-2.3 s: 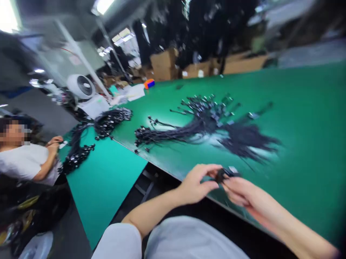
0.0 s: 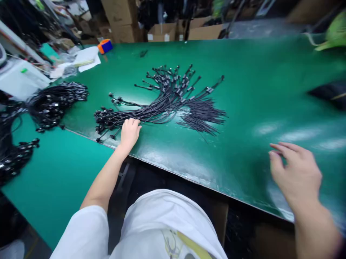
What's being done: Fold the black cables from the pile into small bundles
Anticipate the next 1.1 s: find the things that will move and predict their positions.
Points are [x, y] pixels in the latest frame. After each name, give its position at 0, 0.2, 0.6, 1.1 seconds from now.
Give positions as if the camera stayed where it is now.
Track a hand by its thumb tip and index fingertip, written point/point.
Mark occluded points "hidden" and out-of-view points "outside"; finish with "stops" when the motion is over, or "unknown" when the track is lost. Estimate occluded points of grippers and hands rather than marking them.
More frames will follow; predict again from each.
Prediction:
left hand: [141, 127]/[141, 121] [135, 118]/[135, 110] [131, 116]/[134, 114] [116, 116]/[117, 110]
right hand: [274, 153]/[266, 140] [217, 141]/[211, 138] [174, 135]/[170, 134] [151, 106]/[149, 108]

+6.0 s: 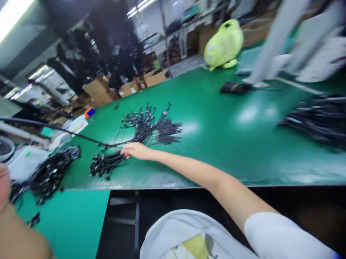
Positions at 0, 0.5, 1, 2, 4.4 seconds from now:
black cable: [68, 132] [49, 127] [58, 125] [79, 122] [133, 157]
right hand: [121, 151]/[121, 151] [102, 117]/[108, 121] [114, 116]/[118, 120] [111, 106]/[112, 113] unknown

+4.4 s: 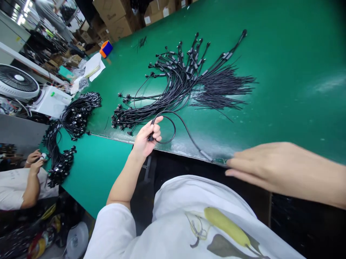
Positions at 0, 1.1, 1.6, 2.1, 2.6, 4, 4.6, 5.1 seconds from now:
black cable: [172, 117] [187, 132] [192, 140] [197, 147] [203, 150] [196, 140] [190, 135] [197, 134]
left hand: [155, 123]/[159, 118] [175, 137]/[178, 145] [190, 148]/[189, 159] [210, 166]/[205, 164] [209, 167]/[209, 168] [173, 140]/[178, 147] [187, 144]/[192, 145] [190, 144]/[190, 153]

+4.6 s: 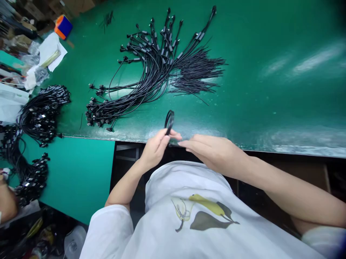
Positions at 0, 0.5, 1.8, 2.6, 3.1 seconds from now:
black cable: [170, 124] [177, 122] [183, 143] [193, 162] [177, 133]
left hand: [167, 134]/[173, 133] [170, 133]/[172, 141] [187, 141]/[194, 150] [197, 158]/[201, 166] [181, 136]/[182, 142]
right hand: [192, 148]/[181, 147] [191, 113]/[189, 129] [179, 117]/[181, 122] [191, 128]/[193, 143] [224, 57]/[220, 58]

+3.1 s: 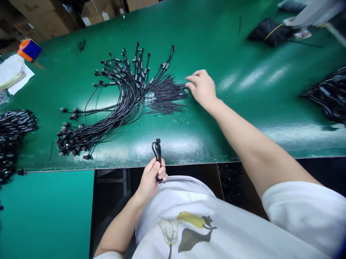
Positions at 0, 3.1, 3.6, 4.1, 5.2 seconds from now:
black cable: [158, 158] [207, 149] [232, 165] [221, 173] [186, 139]
right hand: [186, 86]/[184, 86] [156, 154]/[162, 157] [164, 146]/[168, 152] [167, 147]/[170, 152] [185, 138]/[182, 142]

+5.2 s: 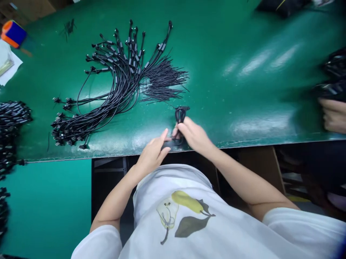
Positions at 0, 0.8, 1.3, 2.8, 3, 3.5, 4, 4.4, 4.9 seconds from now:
black cable: [180, 124] [286, 93] [303, 101] stops
black cable: hidden hidden [93, 111] [154, 120] [132, 129] [122, 121] [124, 127] [142, 137] [152, 146]
left hand: [166, 146]/[165, 128] [107, 114]/[107, 110] [78, 122]/[82, 118] [129, 150]/[140, 150] [103, 144]/[112, 148] [94, 137]/[100, 131] [112, 135]/[118, 139] [132, 140]/[142, 143] [163, 158]/[153, 145]
right hand: [181, 124]/[178, 129] [237, 90]/[246, 75] [104, 98]/[103, 94] [160, 109]/[168, 103] [175, 107]/[176, 103] [189, 103]/[182, 98] [177, 139]/[174, 144] [149, 124]/[150, 129] [153, 138]/[148, 136]

